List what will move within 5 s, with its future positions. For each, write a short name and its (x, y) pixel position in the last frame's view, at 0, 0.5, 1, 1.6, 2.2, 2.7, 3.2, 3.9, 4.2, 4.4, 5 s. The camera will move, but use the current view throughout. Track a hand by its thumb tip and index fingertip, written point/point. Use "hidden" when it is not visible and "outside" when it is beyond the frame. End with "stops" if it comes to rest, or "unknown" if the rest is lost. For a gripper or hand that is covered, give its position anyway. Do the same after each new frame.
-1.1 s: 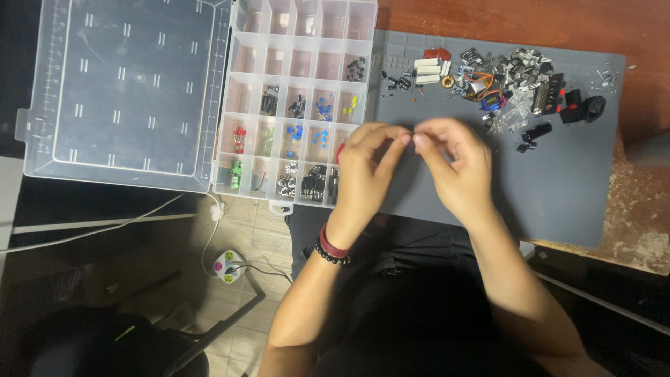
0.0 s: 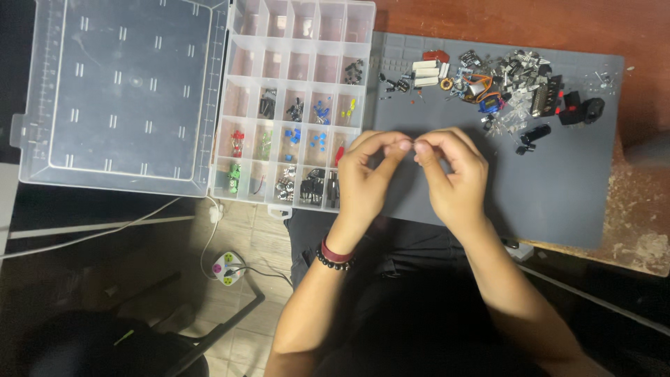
small black electronic component with wire leads: (412, 142) (417, 141) (414, 145) (415, 145) (422, 145) (407, 148) (423, 143) (295, 100) hidden hidden hidden
tiny dark electronic component with thin leads: (385, 97) (385, 97) (385, 97) (385, 97) (385, 97) (385, 97) (385, 97) (385, 97) (385, 97) (392, 104) (411, 124)
left hand: (410, 145)/(409, 140) (415, 146)/(410, 140) (409, 144)/(409, 144) (412, 146)/(412, 148) (415, 154)/(419, 143) (404, 144)/(403, 151) (418, 153)/(420, 141) (292, 101)/(290, 101) (296, 107)/(291, 107) (306, 122)/(298, 115) (387, 144)/(389, 128)
right hand: (420, 140)/(415, 144) (427, 138)/(422, 136) (422, 143)/(415, 152) (423, 144)/(422, 142) (427, 140)/(415, 159) (406, 159)/(407, 145) (429, 143)/(417, 152) (432, 135)/(438, 137) (405, 114)/(400, 112) (393, 104)/(389, 96) (412, 124)/(413, 119)

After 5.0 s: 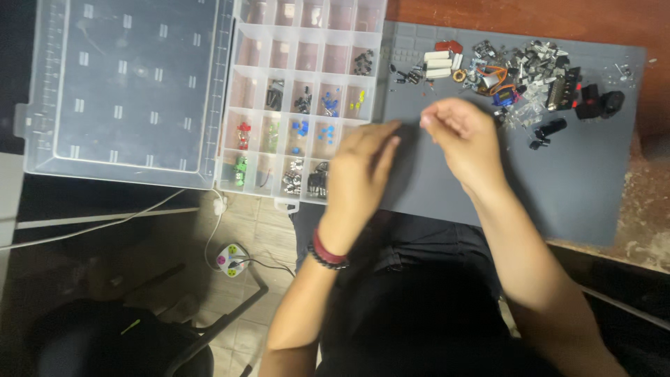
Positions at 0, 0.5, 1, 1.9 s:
tiny dark electronic component with thin leads: (423, 118) (434, 151) (432, 148) (427, 146)
left hand: (398, 139)/(400, 123) (432, 153)/(434, 149) (426, 148)/(430, 150) (420, 149)/(419, 150)
right hand: (422, 118)/(423, 114) (434, 155)/(442, 138) (432, 147)/(431, 147) (437, 147)/(435, 140)

